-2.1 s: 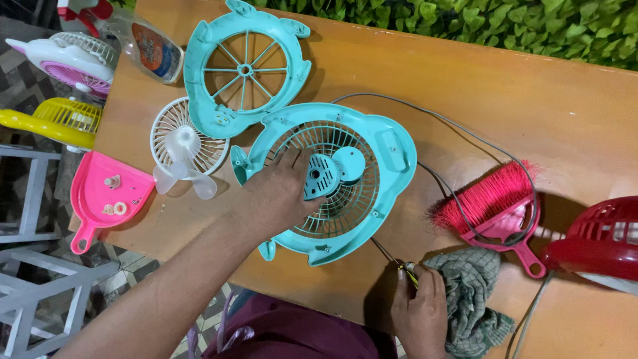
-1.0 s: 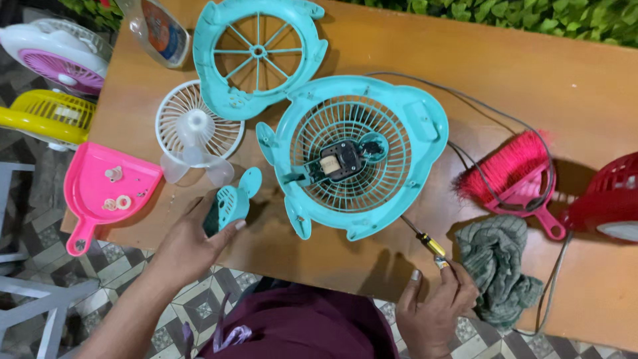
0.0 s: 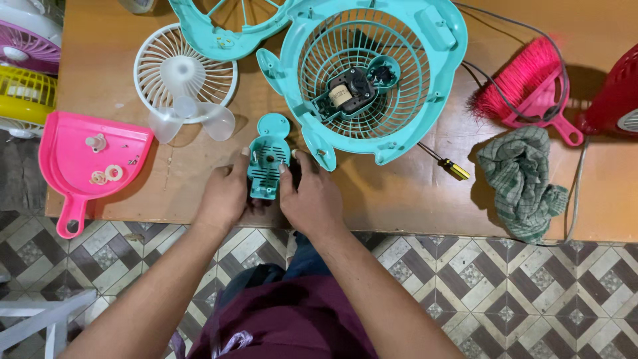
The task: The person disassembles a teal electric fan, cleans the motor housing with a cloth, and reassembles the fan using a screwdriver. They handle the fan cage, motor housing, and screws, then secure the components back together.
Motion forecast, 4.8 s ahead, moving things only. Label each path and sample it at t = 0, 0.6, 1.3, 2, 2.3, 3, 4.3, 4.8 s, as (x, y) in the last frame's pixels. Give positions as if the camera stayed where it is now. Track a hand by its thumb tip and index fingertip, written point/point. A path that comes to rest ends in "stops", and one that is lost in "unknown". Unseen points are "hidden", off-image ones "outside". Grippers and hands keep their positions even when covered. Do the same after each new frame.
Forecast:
teal slotted motor cover: (268, 162) (265, 162) (264, 162) (264, 166) (262, 161) (258, 159) (256, 163) (253, 161)
left hand: (246, 149)/(257, 186) (249, 152)/(248, 185) (249, 163)/(247, 190) (248, 163)/(243, 182) (247, 162)/(243, 181) (243, 161)/(245, 179) stops
right hand: (283, 171)/(297, 154) (280, 178)/(295, 154) (281, 167)/(284, 156) (273, 169)/(280, 161) (273, 169)/(280, 161) (269, 166)/(278, 164) (260, 168)/(274, 166) (257, 165)/(270, 154)

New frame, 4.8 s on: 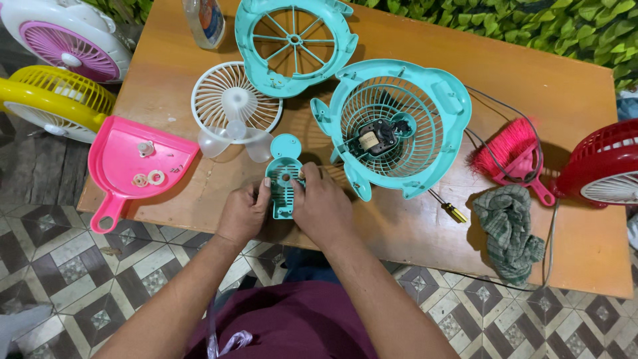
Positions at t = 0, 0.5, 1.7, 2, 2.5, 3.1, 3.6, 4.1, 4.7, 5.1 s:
teal slotted motor cover: (284, 179) (286, 182) (281, 179) (278, 179) (276, 177) (277, 178) (277, 177) (274, 178) (270, 178) (273, 183)
left hand: (269, 181)/(265, 197) (271, 182)/(270, 194) (265, 176)/(274, 187) (262, 175)/(274, 184) (260, 172)/(271, 194) (261, 173)/(271, 193) (259, 173)/(269, 194) (257, 174)/(267, 194) (251, 172)/(262, 191) (259, 172)/(270, 190)
right hand: (294, 181)/(305, 174) (298, 175)/(301, 172) (302, 184)/(291, 182) (297, 186)/(292, 183) (301, 190)/(296, 181) (297, 186)/(292, 184) (294, 191)/(295, 186) (293, 187)/(292, 185) (307, 190)/(306, 193) (299, 184)/(293, 189)

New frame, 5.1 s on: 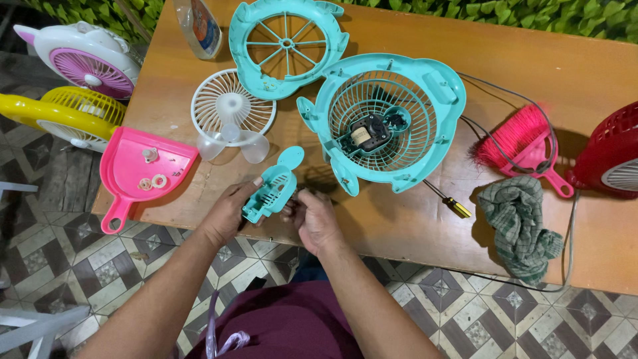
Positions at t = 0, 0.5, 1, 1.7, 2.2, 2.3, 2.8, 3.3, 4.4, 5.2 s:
teal slotted motor cover: (272, 188) (283, 186) (292, 195) (290, 194) (289, 188) (284, 187) (282, 185) (289, 183) (226, 202) (128, 241)
left hand: (258, 178)/(270, 195) (268, 179)/(277, 189) (279, 189)/(273, 210) (277, 191)/(277, 184) (263, 189)/(274, 192) (261, 190)/(273, 192) (259, 181)/(260, 195) (267, 179)/(264, 194) (216, 204)/(223, 201) (128, 251)/(144, 243)
right hand: (297, 190)/(292, 194) (318, 196)/(311, 197) (311, 195)/(312, 211) (302, 195)/(309, 206) (303, 186)/(306, 197) (299, 185)/(301, 195) (296, 184)/(297, 195) (302, 182)/(299, 189) (238, 197)/(251, 208) (173, 189)/(160, 179)

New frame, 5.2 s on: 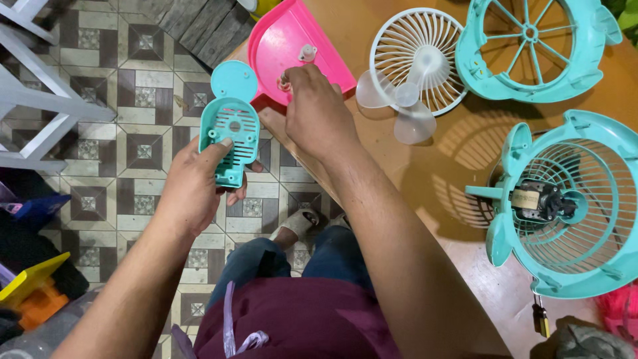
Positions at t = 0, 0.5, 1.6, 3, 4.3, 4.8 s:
teal slotted motor cover: (230, 129) (236, 148) (343, 242) (397, 268) (400, 276) (404, 272)
green-grey checked cloth: (578, 344) (578, 344) (578, 344) outside outside outside
left hand: (226, 140)/(242, 140) (234, 161)/(249, 160) (344, 259)/(354, 246) (366, 263)/(404, 262) (361, 296)/(402, 273) (366, 284)/(393, 285)
right hand: (296, 99)/(289, 78) (351, 189)/(349, 175) (414, 271)/(418, 256) (559, 348)/(583, 337) outside/(455, 313) outside/(445, 339)

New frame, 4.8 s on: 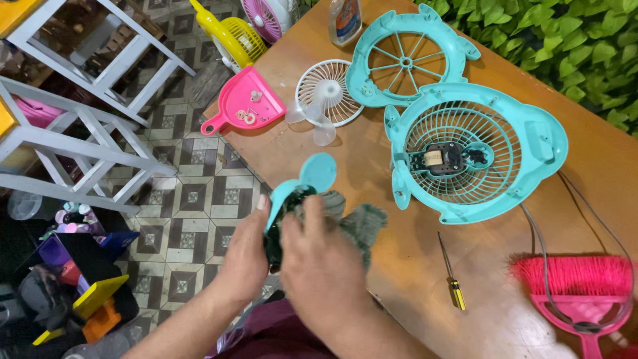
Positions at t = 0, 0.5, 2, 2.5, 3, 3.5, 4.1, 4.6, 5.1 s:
teal slotted motor cover: (292, 202) (285, 196) (302, 146) (290, 128) (278, 127) (269, 124) (246, 145) (267, 162) (266, 161)
green-grey checked cloth: (349, 224) (306, 188) (307, 180) (292, 146) (275, 139) (263, 124) (320, 156) (278, 120) (255, 215)
left hand: (256, 201)/(288, 217) (258, 186)/(287, 191) (274, 132)/(305, 150) (256, 113)/(292, 133) (238, 116)/(272, 122) (236, 114)/(265, 123) (212, 134)/(258, 142) (223, 140)/(267, 152) (238, 167)/(251, 148)
right hand: (289, 249)/(292, 222) (304, 213)/(306, 195) (290, 196)/(289, 183) (281, 175)/(288, 153) (277, 163)/(279, 149) (278, 153)/(281, 134) (334, 109)/(356, 76) (321, 164)/(291, 122) (291, 231)/(274, 197)

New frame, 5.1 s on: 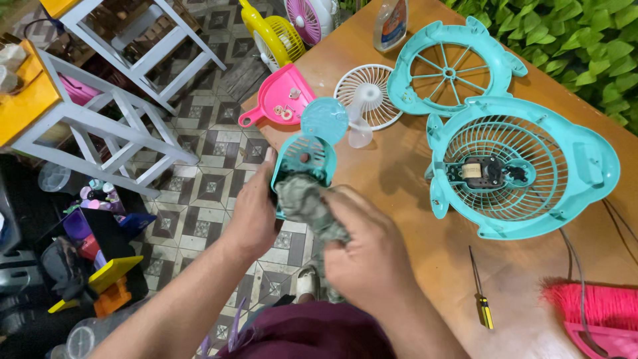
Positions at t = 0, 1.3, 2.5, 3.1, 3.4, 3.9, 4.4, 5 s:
teal slotted motor cover: (305, 162) (336, 196) (334, 208) (293, 212) (296, 203) (308, 214) (313, 192) (340, 196)
green-grey checked cloth: (312, 211) (371, 194) (315, 225) (358, 209) (312, 219) (335, 211) (312, 236) (339, 257)
left hand: (279, 165)/(289, 148) (317, 171)/(344, 176) (306, 202)/(329, 196) (275, 186)/(310, 199) (272, 178)/(306, 194) (274, 173)/(323, 187) (285, 174)/(320, 177) (317, 173)/(348, 177)
right hand: (332, 231)/(318, 197) (366, 219)/(380, 186) (335, 251)/(330, 219) (373, 240)/(357, 200) (324, 262)/(317, 212) (337, 257)/(324, 207) (323, 267)/(304, 221) (344, 299)/(326, 267)

